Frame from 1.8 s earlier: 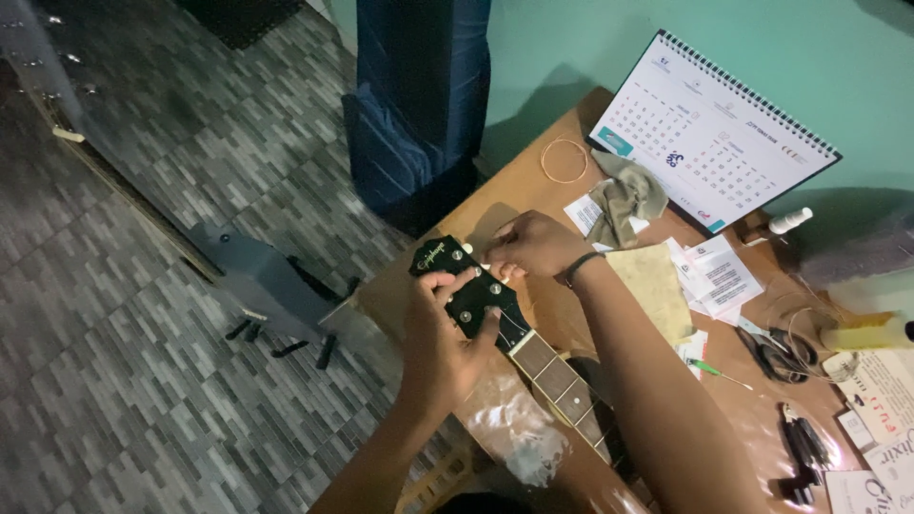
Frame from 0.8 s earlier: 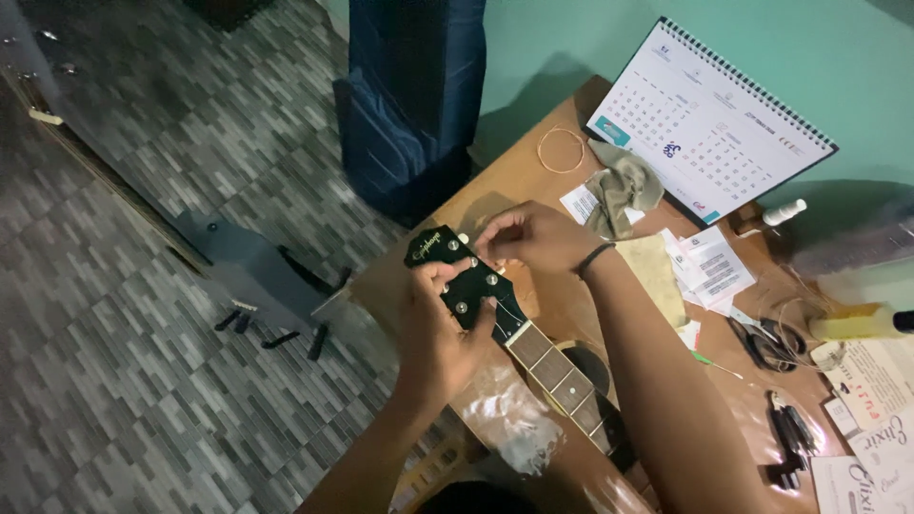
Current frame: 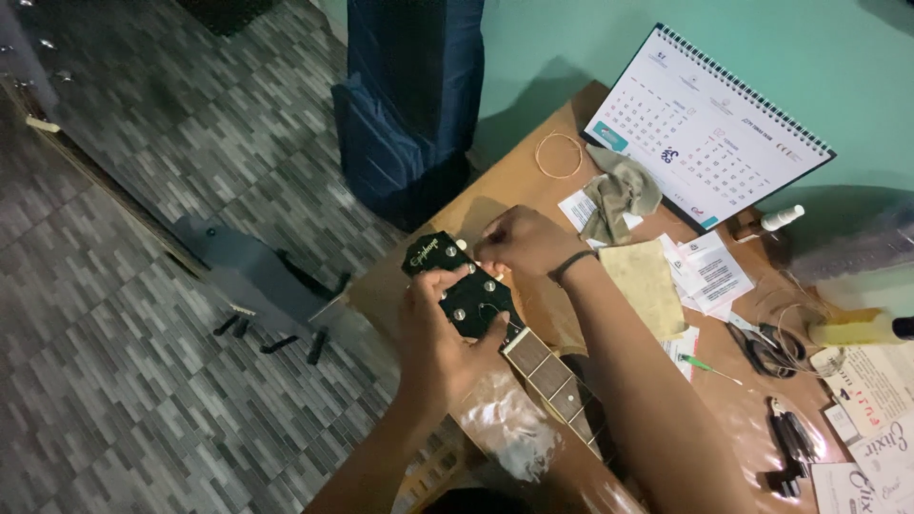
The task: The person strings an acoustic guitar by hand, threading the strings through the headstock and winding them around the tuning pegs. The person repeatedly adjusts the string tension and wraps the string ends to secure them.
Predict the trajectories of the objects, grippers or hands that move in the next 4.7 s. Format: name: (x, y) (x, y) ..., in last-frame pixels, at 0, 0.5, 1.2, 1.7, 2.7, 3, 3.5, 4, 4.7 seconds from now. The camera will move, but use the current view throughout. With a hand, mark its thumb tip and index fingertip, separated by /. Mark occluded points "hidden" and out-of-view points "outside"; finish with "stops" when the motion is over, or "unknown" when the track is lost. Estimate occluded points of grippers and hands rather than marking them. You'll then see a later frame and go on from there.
left hand: (501, 322)/(455, 281) (509, 322)/(454, 282) (500, 326)/(461, 284) (498, 322)/(454, 282) (514, 329)/(483, 296) (523, 359)/(497, 305) (527, 380)/(500, 317) (523, 379)/(495, 306) (524, 375)/(495, 302)
right hand: (466, 254)/(478, 267) (480, 259)/(472, 257) (479, 266)/(472, 259) (473, 261)/(473, 259) (475, 256)/(473, 261) (478, 257)/(475, 259) (515, 260)/(521, 249) (556, 382)/(558, 373) (566, 371)/(567, 381)

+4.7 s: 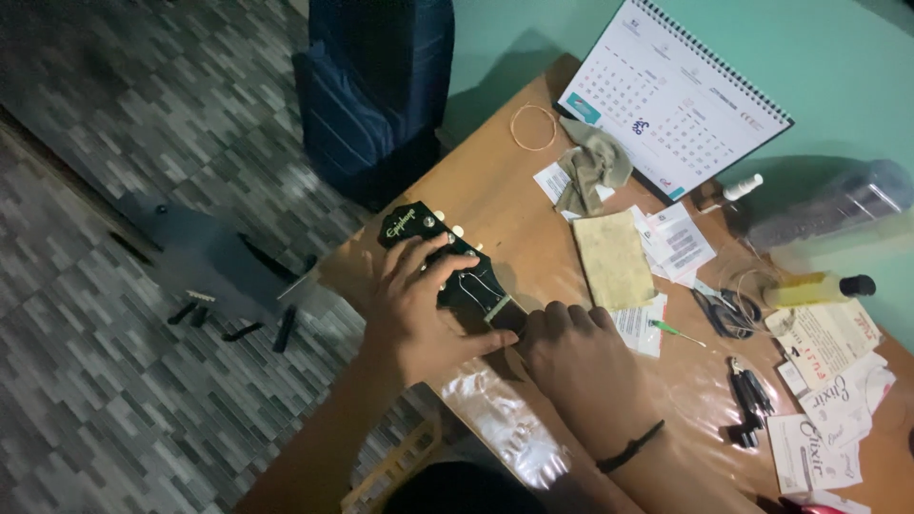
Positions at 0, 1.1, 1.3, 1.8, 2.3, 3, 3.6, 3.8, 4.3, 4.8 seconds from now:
left hand: (510, 341)/(480, 270) (497, 337)/(472, 264) (496, 338)/(472, 268) (494, 330)/(434, 242) (480, 320)/(430, 247) (485, 321)/(430, 246) (491, 314)/(438, 246) (494, 318)/(440, 247) (480, 302)/(434, 247) (474, 279)/(446, 234)
right hand: (549, 338)/(550, 348) (525, 336)/(537, 338) (524, 337)/(529, 338) (512, 340)/(522, 333) (469, 248)/(463, 236) (455, 229)/(457, 233) (470, 232)/(452, 228) (467, 236)/(450, 233) (474, 232)/(446, 229) (489, 224)/(459, 227)

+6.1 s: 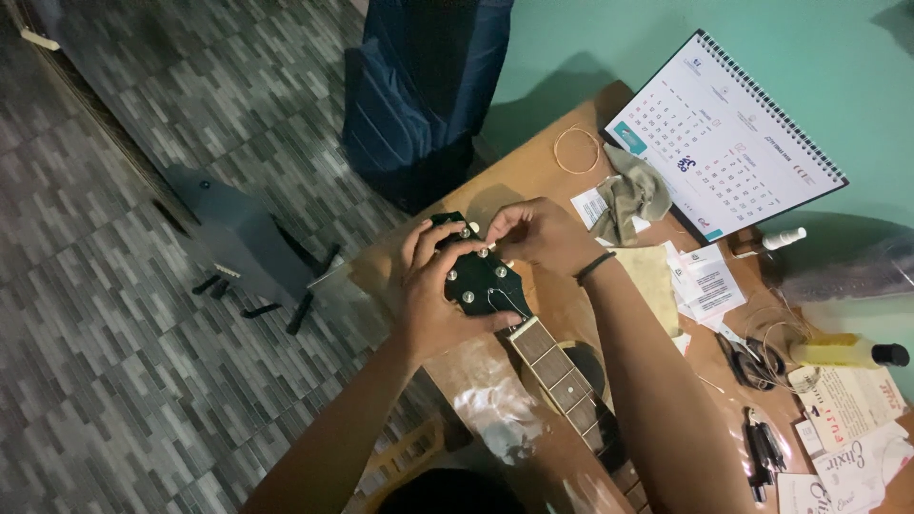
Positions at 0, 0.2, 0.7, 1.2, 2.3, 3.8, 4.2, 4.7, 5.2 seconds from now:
cream guitar tuning peg: (491, 246) (492, 244) (495, 246) (501, 253) (526, 275) (504, 276) (497, 243) stops
thin metal guitar string: (551, 356) (551, 357) (555, 362) (554, 360) (582, 393) (604, 448) (594, 421) stops
left hand: (518, 320)/(484, 247) (520, 326)/(484, 247) (521, 341)/(485, 248) (532, 358)/(510, 280) (610, 500)/(611, 409) (510, 250)/(501, 252) (501, 253)/(486, 235) (503, 261)/(480, 242) (496, 260)/(487, 218)
right hand: (494, 256)/(487, 241) (495, 243)/(491, 246) (498, 238)/(494, 245) (490, 240)/(498, 245) (648, 383)/(645, 355) (601, 448)/(608, 432) (596, 420)/(603, 409) (606, 418)/(602, 411) (603, 415)/(597, 416)

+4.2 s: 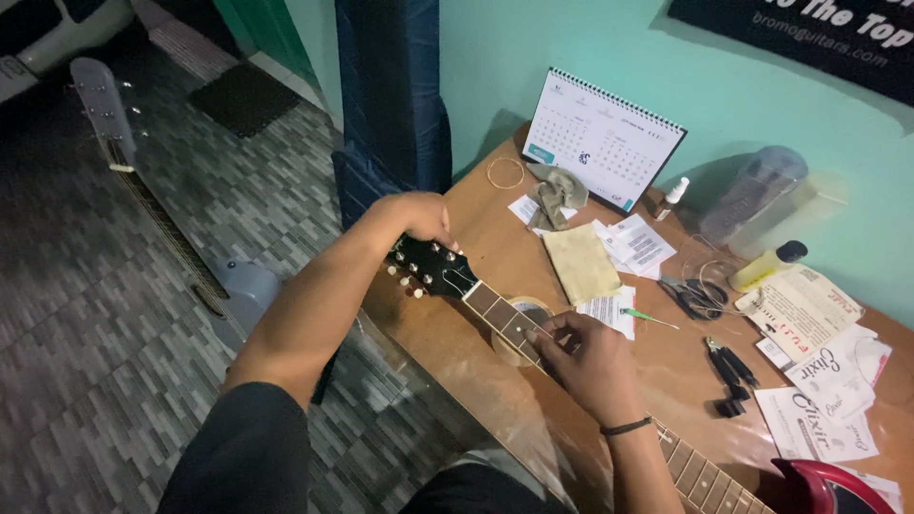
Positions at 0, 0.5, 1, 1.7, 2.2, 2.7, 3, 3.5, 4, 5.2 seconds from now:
thin metal guitar string: (526, 330) (527, 330) (524, 327) (520, 321) (517, 316) (519, 312) (516, 312) (522, 315) stops
left hand: (455, 251)/(443, 244) (457, 256)/(439, 249) (451, 256)/(441, 230) (453, 252)/(447, 247) (456, 251)/(435, 235) (452, 249)/(435, 247) (452, 251)/(439, 244) (452, 247)/(437, 253) (454, 237)/(453, 253) (455, 232)/(456, 252)

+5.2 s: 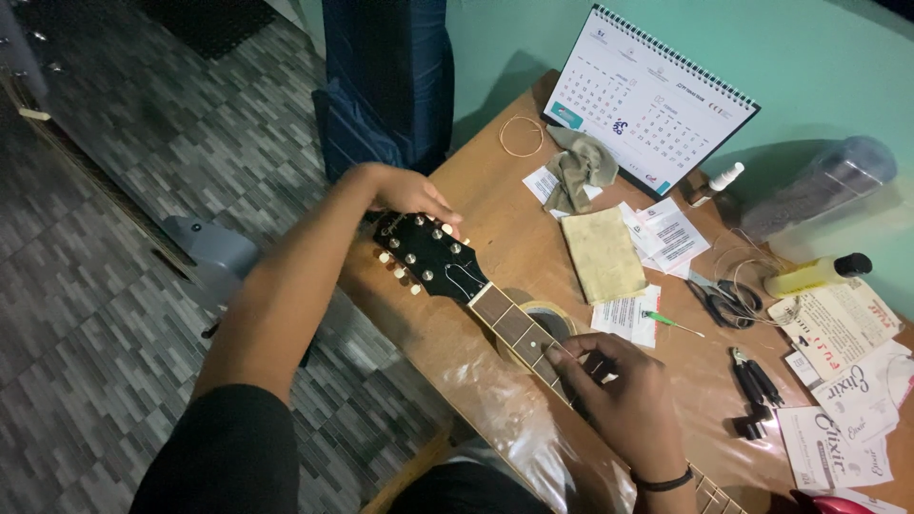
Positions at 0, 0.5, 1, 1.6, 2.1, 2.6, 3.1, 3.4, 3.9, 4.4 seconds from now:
left hand: (461, 218)/(460, 238) (458, 236)/(432, 238) (458, 230)/(448, 228) (453, 221)/(454, 239) (460, 240)/(436, 222) (459, 224)/(452, 236) (464, 228)/(458, 242) (452, 224)/(447, 227) (462, 240)/(447, 241) (457, 229)/(448, 235)

